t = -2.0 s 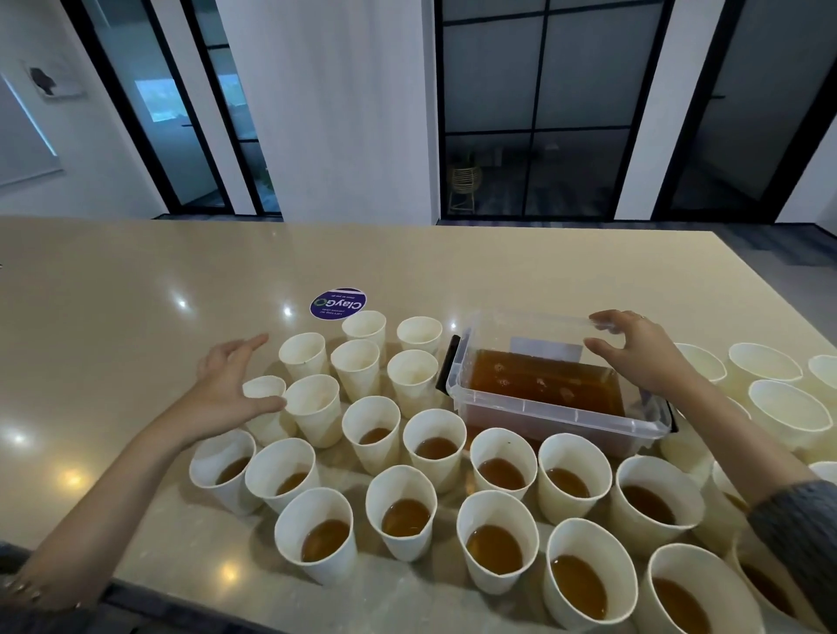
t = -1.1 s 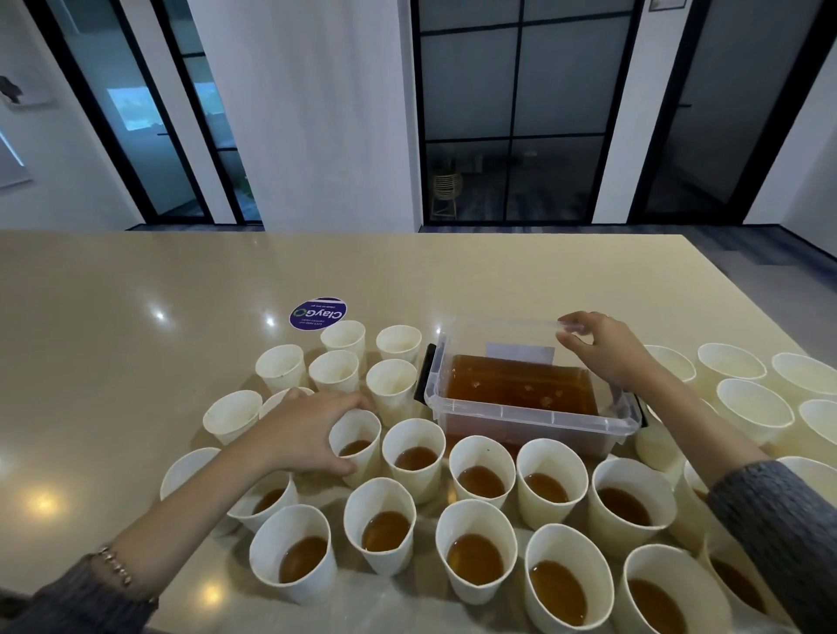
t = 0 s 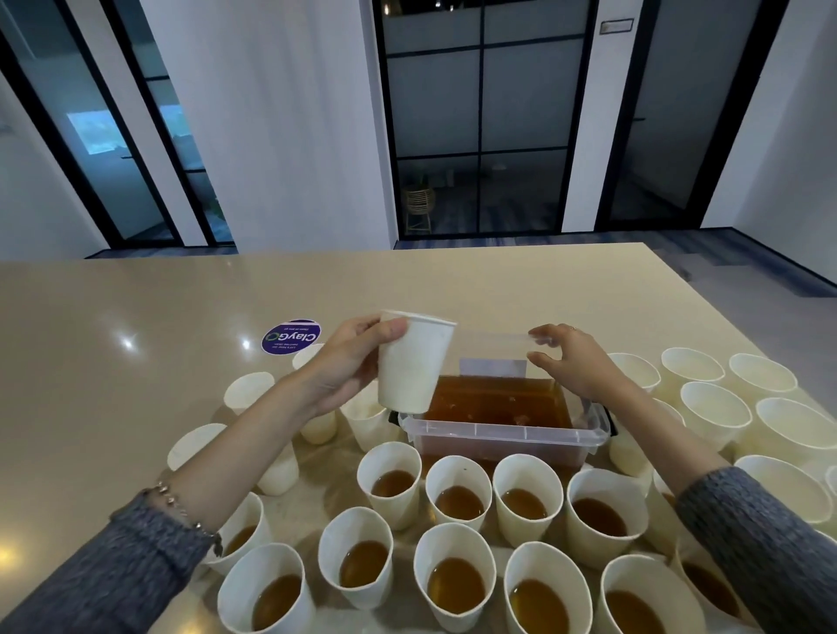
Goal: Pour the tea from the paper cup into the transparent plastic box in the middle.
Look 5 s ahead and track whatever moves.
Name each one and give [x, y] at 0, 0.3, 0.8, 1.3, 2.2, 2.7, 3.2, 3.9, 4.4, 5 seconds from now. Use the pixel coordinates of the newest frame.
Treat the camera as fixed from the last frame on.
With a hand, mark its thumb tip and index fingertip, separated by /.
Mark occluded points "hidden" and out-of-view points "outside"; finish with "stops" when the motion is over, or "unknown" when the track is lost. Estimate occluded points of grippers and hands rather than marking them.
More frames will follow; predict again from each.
white paper cup: [413, 361] [433, 354] [454, 374] [448, 384] [309, 463] stops
white paper cup: [391, 481] [391, 481] [391, 481] [391, 481] [391, 481] [391, 481] [397, 482] [364, 441] [390, 379] [436, 379]
left hand: [414, 331]/[418, 327] [437, 316]/[454, 334] [475, 345]/[463, 356] [471, 353]/[449, 368] [317, 479]/[331, 405] [342, 461]/[346, 393] [416, 499]/[405, 442] [368, 436]/[373, 383] [401, 335]/[420, 350] [460, 339]/[462, 378]

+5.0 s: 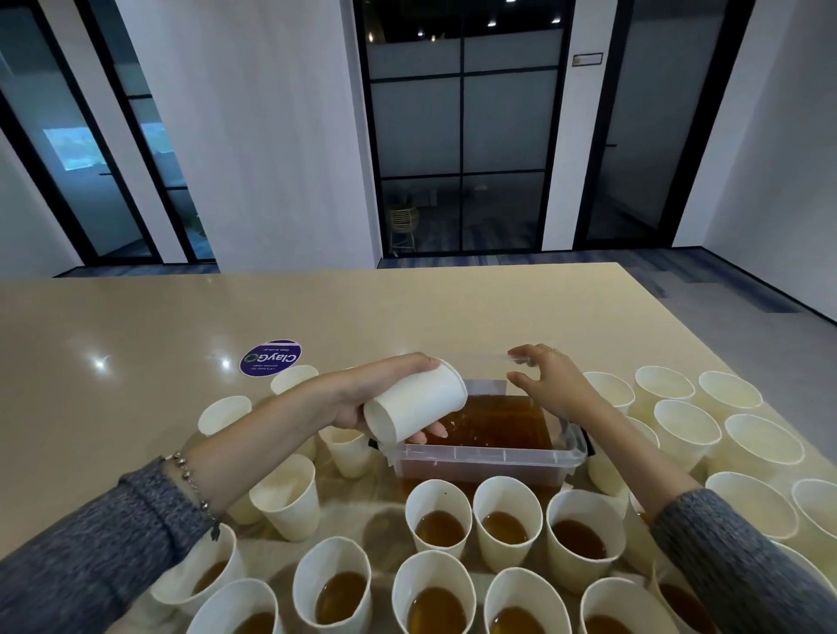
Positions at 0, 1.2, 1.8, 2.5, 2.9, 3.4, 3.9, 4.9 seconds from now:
white paper cup: [416, 401] [342, 442] [364, 499] stops
white paper cup: [583, 537] [583, 537] [583, 537] [583, 537] [583, 537] [583, 537] [585, 530] [580, 402]
left hand: [439, 362]/[442, 401] [354, 466]/[342, 365] [385, 522]/[395, 415] [430, 391]/[428, 367] [452, 382]/[450, 373] [450, 387]/[451, 377] stops
right hand: [508, 368]/[510, 349] [510, 369]/[511, 350] [510, 369]/[511, 350] [522, 350]/[522, 336] [577, 506]/[575, 470] [559, 552]/[577, 481] [567, 544]/[576, 482] [547, 416]/[583, 329]

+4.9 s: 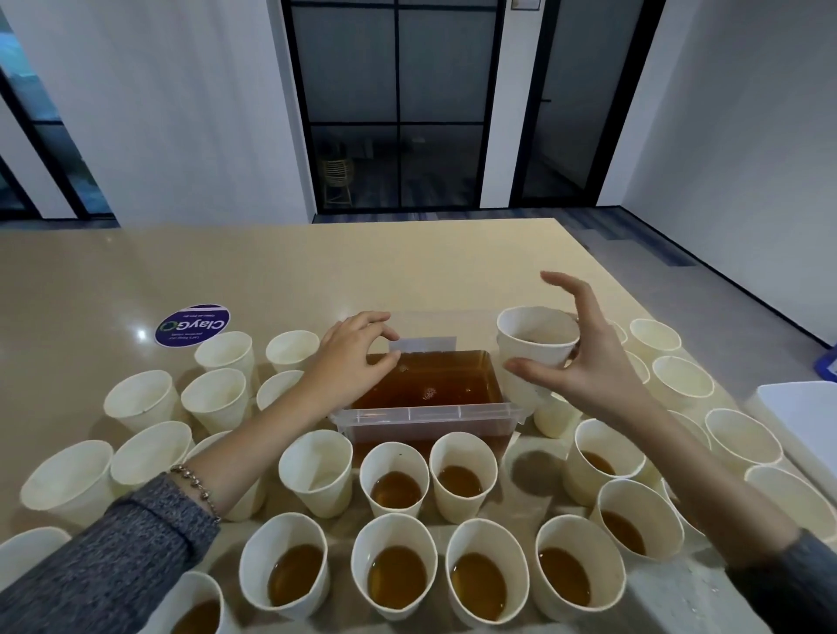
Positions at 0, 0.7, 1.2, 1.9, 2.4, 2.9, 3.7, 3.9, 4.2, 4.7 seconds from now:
white paper cup: [535, 354] [508, 343] [514, 338] [569, 421] [554, 447] [536, 488] hidden hidden hidden hidden
right hand: [503, 370]/[538, 280] [488, 368]/[503, 316] [501, 366]/[508, 308] [553, 431]/[545, 358] [523, 457]/[539, 381] [495, 506]/[520, 388] [451, 503]/[444, 426] [439, 493]/[445, 422] [421, 482]/[446, 414] [450, 475]/[475, 424]

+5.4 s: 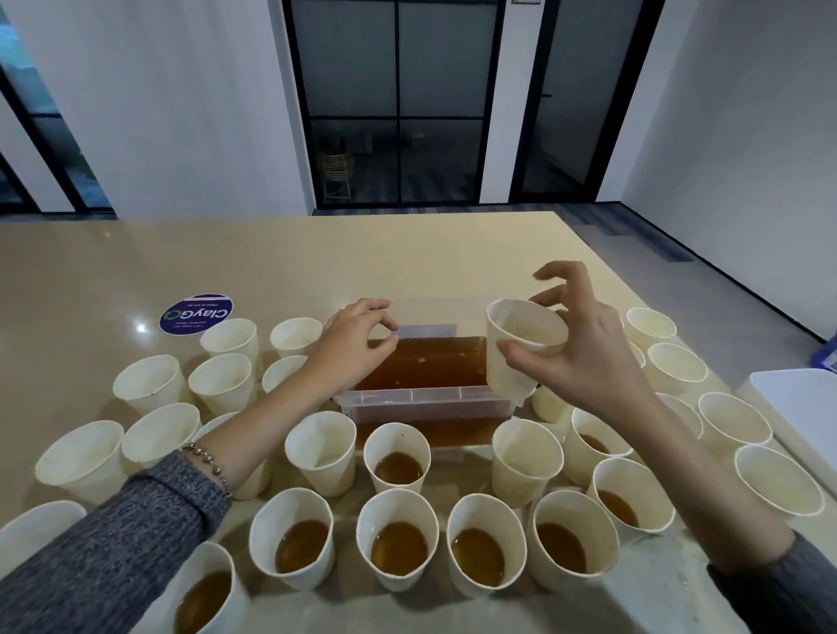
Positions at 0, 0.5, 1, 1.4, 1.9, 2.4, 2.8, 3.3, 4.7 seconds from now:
white paper cup: [523, 346] [516, 332] [504, 332] [509, 336] [532, 336] [481, 415] [462, 430] [467, 466] [467, 466]
white paper cup: [595, 446] [595, 446] [595, 446] [595, 446] [595, 446] [595, 446] [595, 446] [595, 446] [606, 401]
right hand: [498, 347]/[537, 277] [487, 340]/[509, 307] [486, 359]/[502, 305] [481, 347]/[505, 299] [561, 294]/[490, 320] [457, 434]/[472, 337] [445, 458]/[444, 373] [448, 478]/[443, 391] [601, 390]/[613, 371]

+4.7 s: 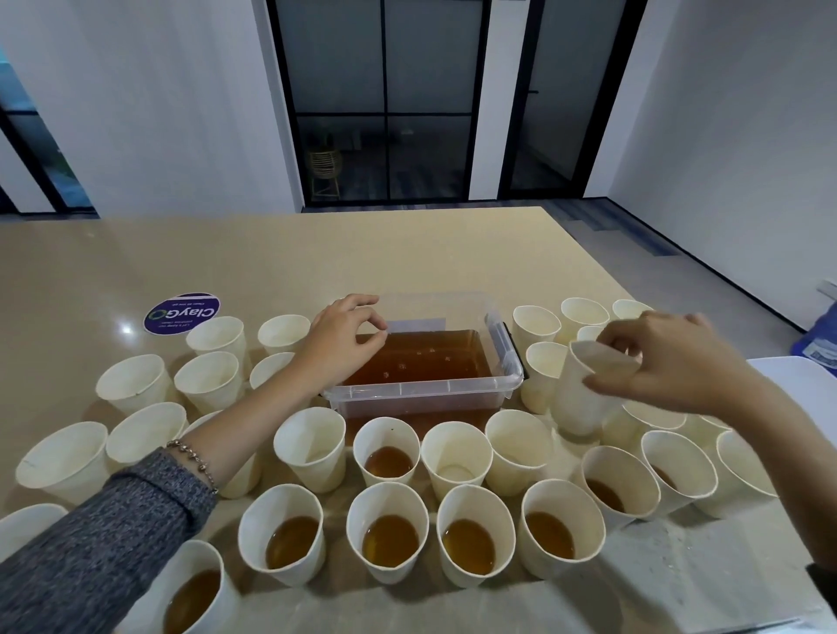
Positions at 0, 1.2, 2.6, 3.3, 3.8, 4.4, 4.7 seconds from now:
white paper cup: [590, 390] [506, 304] [606, 372] [579, 426] stops
right hand: [586, 380]/[598, 361] [480, 322]/[507, 279] [580, 387]/[615, 317] [550, 426]/[573, 355] [640, 413]/[651, 372] [626, 410]/[658, 400] [620, 411]/[653, 391]

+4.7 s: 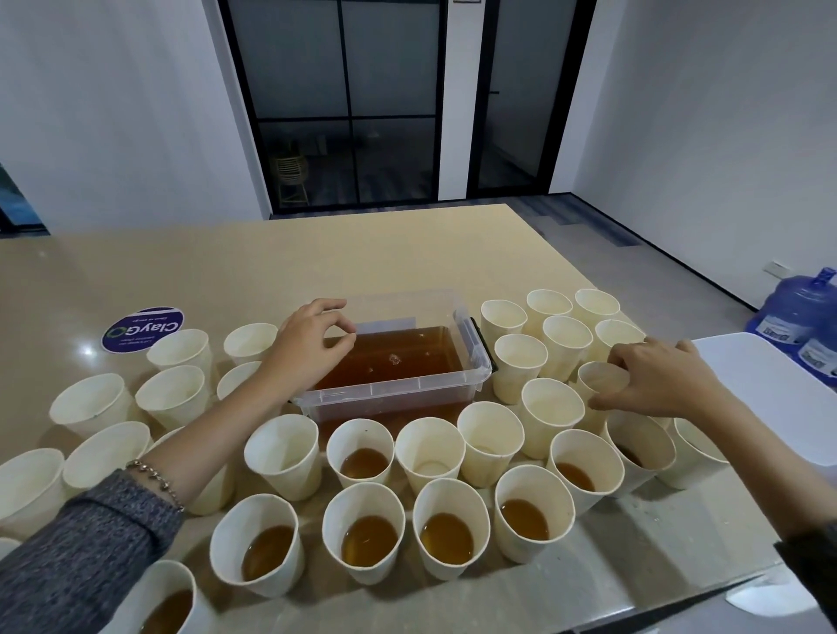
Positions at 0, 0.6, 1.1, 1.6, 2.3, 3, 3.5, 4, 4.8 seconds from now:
white paper cup: [602, 392] [604, 395] [593, 321] [492, 294] [475, 263] [518, 274] [596, 372] [598, 397] [598, 397]
white paper cup: [659, 387] [659, 387] [659, 387] [659, 387] [659, 387] [659, 387] [659, 387] [659, 387] [684, 379]
right hand: [585, 396]/[615, 374] [606, 361]/[612, 369] [623, 287]/[626, 298] [495, 268]/[491, 263] [467, 298]/[461, 297] [530, 245]/[528, 239] [621, 344]/[620, 346] [636, 347]/[639, 346] [697, 368]/[700, 379]

